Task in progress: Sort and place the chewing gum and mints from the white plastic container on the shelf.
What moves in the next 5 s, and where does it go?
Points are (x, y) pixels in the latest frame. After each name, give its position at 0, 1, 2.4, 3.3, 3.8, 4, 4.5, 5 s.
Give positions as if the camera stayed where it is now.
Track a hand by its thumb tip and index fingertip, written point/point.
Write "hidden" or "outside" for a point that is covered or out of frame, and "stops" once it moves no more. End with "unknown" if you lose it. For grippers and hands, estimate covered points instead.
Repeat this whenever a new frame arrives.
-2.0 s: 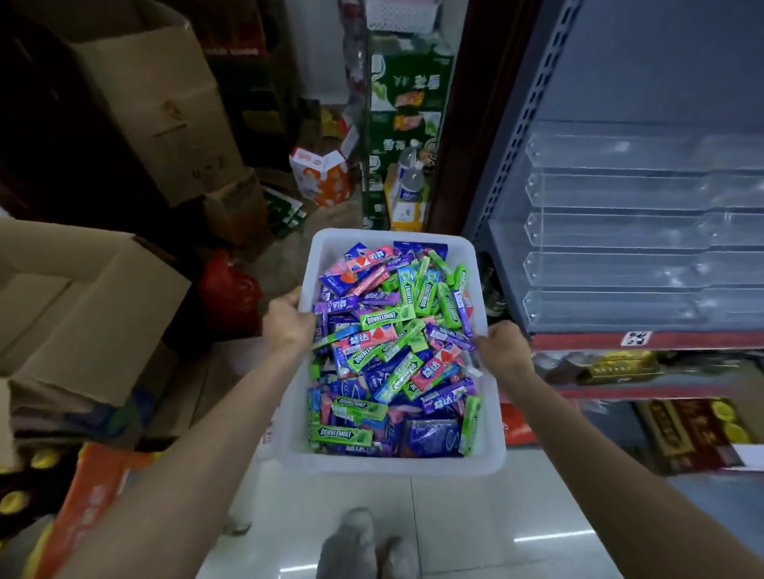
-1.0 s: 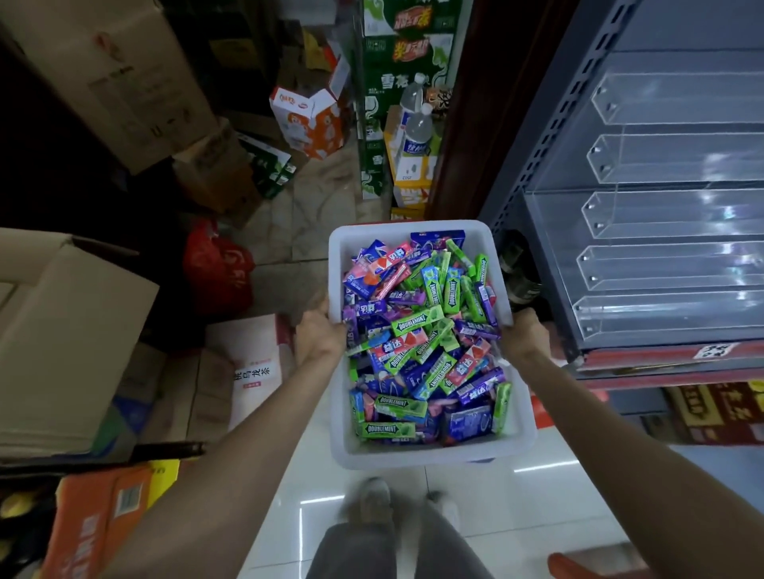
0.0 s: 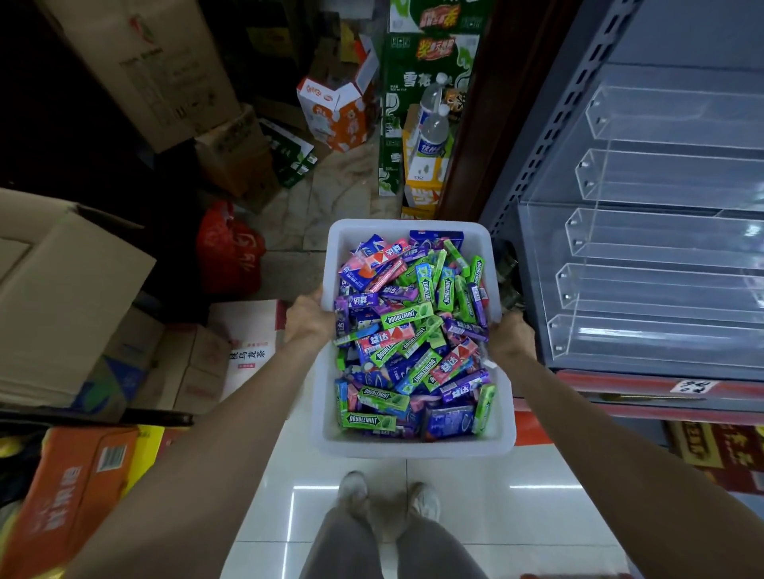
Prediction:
white plastic container of gum: (412, 337) (399, 346) stops
blue and pink Stride gum box: hidden hidden (358, 261) (353, 254) (366, 235) (397, 211) (618, 87) (651, 61)
blue and purple Stride gum box: (436, 241) (436, 241) (417, 250) (417, 241) (424, 226) (458, 209) (755, 91) outside
left hand: (337, 310)/(330, 287) (315, 344)/(306, 310) (342, 262)/(342, 249) (355, 255)/(347, 235) (361, 214)/(353, 204) (384, 189)/(377, 154) (652, 50)/outside (690, 36)/outside
right hand: (504, 330)/(507, 325) (485, 348)/(490, 334) (432, 237)/(431, 226) (428, 239)/(427, 225) (436, 208)/(428, 205) (471, 200)/(466, 165) outside outside

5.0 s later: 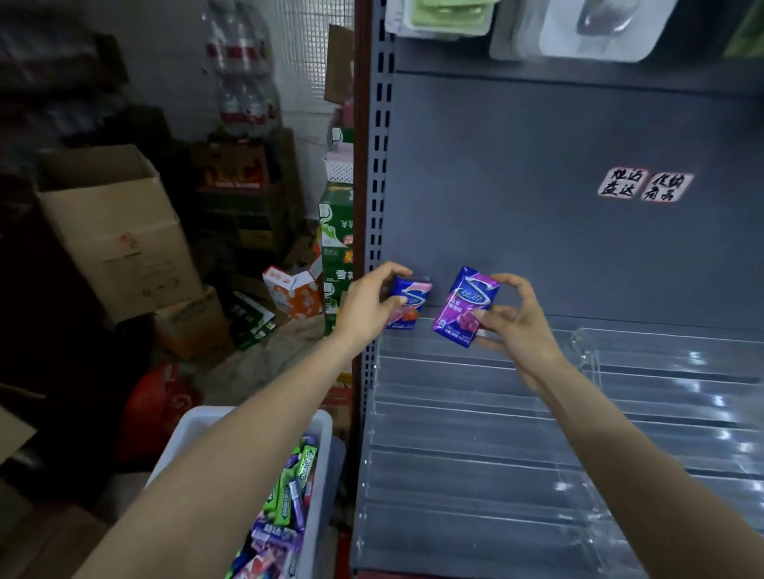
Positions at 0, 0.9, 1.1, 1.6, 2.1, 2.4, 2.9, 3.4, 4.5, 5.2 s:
blue and pink Stride gum box: (407, 302) (403, 311) (397, 314) (406, 298) stops
blue and purple Stride gum box: (466, 307) (447, 304) (422, 302) (403, 316) stops
green and blue Doublemint pack: hidden hidden hidden hidden hidden hidden hidden (239, 479) (220, 460) (217, 448)
left hand: (402, 297)/(407, 273) (380, 303)/(396, 273) (378, 308)/(394, 279) (385, 302)/(387, 276) (382, 305)/(377, 282) (312, 357)/(315, 348) (212, 472)/(217, 446) (246, 473)/(246, 455) (227, 445)/(222, 440) (221, 424)/(233, 429)
right hand: (471, 310)/(486, 280) (454, 308)/(468, 280) (430, 306)/(440, 282) (414, 318)/(422, 302) (417, 318)/(432, 298) (347, 358)/(342, 354) (264, 474)/(282, 434) (261, 479)/(279, 445) (256, 453)/(281, 424) (261, 438)/(266, 428)

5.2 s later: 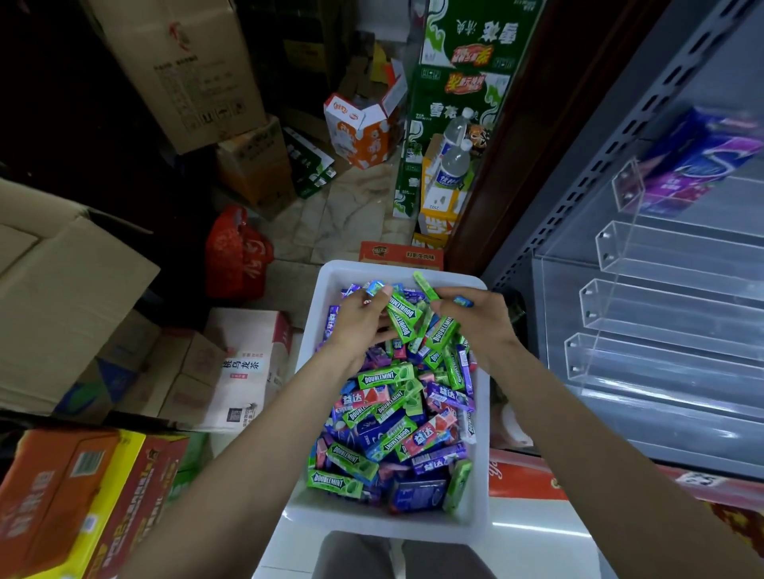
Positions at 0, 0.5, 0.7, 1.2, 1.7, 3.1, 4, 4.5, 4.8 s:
green and blue Doublemint pack: (446, 324) (467, 308) (505, 335) (655, 389) (618, 425) (606, 438) stops
green and blue Doublemint pack: (406, 308) (441, 306) (461, 306) (570, 390) (578, 439) (639, 400) (638, 407) (598, 420) (598, 418)
green and blue Doublemint pack: (392, 313) (421, 292) (443, 296) (552, 383) (561, 436) (585, 435) (569, 441) (562, 444) (568, 446)
left hand: (389, 287)/(393, 292) (433, 273)/(426, 274) (456, 277)/(450, 278) (568, 366)/(557, 360) (579, 419)/(561, 405) (604, 420)/(583, 397) (584, 424)/(570, 406) (573, 427)/(562, 408) (579, 427)/(568, 410)
right hand: (433, 305)/(434, 294) (443, 299)/(434, 275) (491, 296)/(480, 286) (675, 385)/(657, 380) (629, 431)/(615, 416) (661, 421)/(643, 388) (632, 414)/(638, 394) (610, 430)/(604, 404) (611, 426)/(596, 412)

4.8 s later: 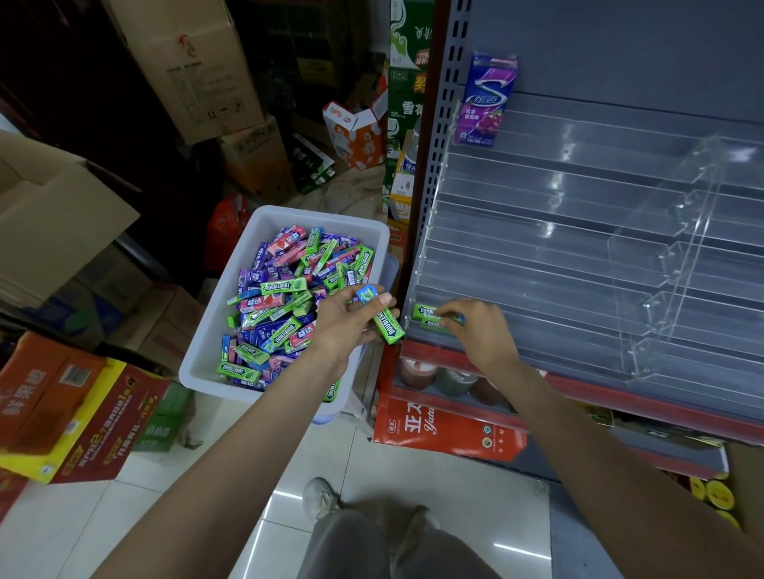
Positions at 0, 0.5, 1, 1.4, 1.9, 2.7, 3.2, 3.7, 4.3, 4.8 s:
green and blue Doublemint pack: (381, 314) (378, 314) (374, 316) (374, 315) (385, 308) (481, 291) (458, 303) (440, 307) (437, 312) (446, 317)
green Doublemint pack: hidden hidden hidden hidden hidden (410, 303) (391, 307) (389, 307) (391, 307) (408, 303)
left hand: (387, 297)/(385, 288) (384, 298)/(383, 289) (381, 300)/(378, 291) (381, 300)/(379, 291) (391, 292)/(391, 284) (406, 295)/(404, 280) (387, 299)/(388, 285) (383, 300)/(383, 285) (386, 301)/(386, 286) (397, 298)/(398, 283)
right hand: (442, 319)/(435, 310) (441, 326)/(434, 314) (437, 332)/(429, 309) (451, 328)/(438, 308) (439, 330)/(437, 304) (469, 300)/(476, 247) (466, 304)/(467, 297) (475, 318)/(456, 296) (469, 322)/(446, 302) (468, 319)/(448, 299)

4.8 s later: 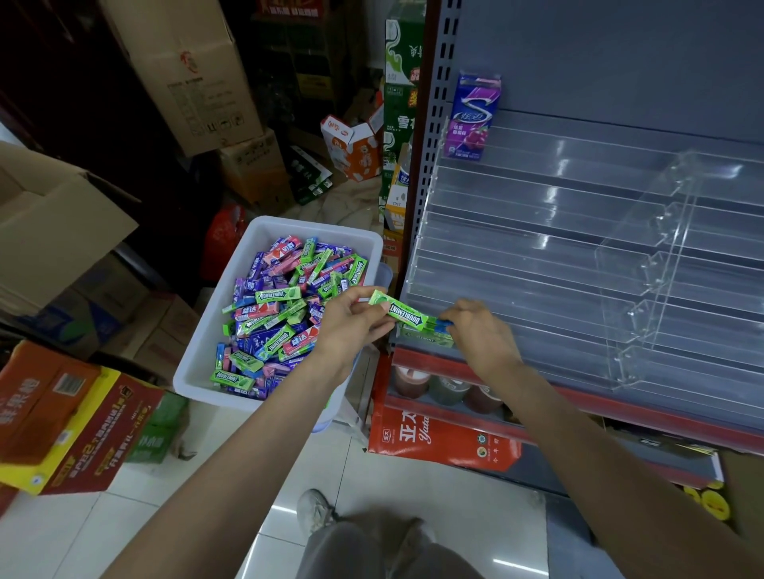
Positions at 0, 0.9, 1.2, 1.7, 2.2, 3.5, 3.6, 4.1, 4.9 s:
green Doublemint pack: (399, 310) (434, 298) (451, 306) (438, 321) (440, 316) (435, 315) (428, 310) stops
left hand: (388, 306)/(388, 292) (431, 292)/(438, 274) (439, 307)/(449, 288) (400, 336)/(420, 320) (398, 337)/(417, 322) (414, 338)/(430, 313) (397, 329)/(407, 306) (284, 277)/(288, 267) (297, 264)/(301, 260)
right hand: (458, 327)/(439, 307) (455, 327)/(451, 309) (449, 316)/(445, 311) (456, 317)/(449, 316) (459, 321)/(453, 306) (443, 338)/(451, 308) (439, 333)/(444, 305) (336, 287)/(340, 269) (323, 287)/(347, 270)

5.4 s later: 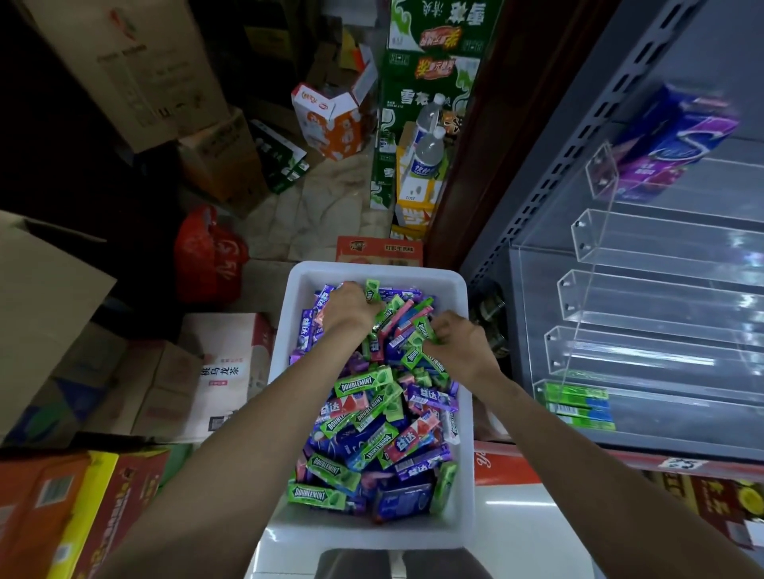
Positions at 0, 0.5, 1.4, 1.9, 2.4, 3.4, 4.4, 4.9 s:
green Doublemint pack: (426, 331) (431, 332) (662, 409) (706, 415) (668, 435) (716, 476) stops
green Doublemint pack: (387, 312) (391, 297) (622, 391) (642, 407) (622, 411) (653, 437) (672, 407) (635, 421)
bunch of green Doublemint packs: (372, 295) (385, 299) (600, 375) (618, 399) (598, 405) (630, 424) (597, 402) (613, 413)
left hand: (385, 301)/(368, 306) (395, 305)/(392, 308) (619, 405)/(614, 391) (639, 422)/(627, 410) (618, 427)/(607, 416) (655, 454)/(633, 431) (622, 437)/(582, 414) (636, 444)/(612, 428)
right hand: (425, 340)/(432, 326) (431, 320)/(430, 317) (648, 394)/(623, 376) (698, 398)/(692, 382) (682, 431)/(662, 419) (701, 417)/(671, 390) (682, 409)/(693, 402) (666, 421)/(634, 404)

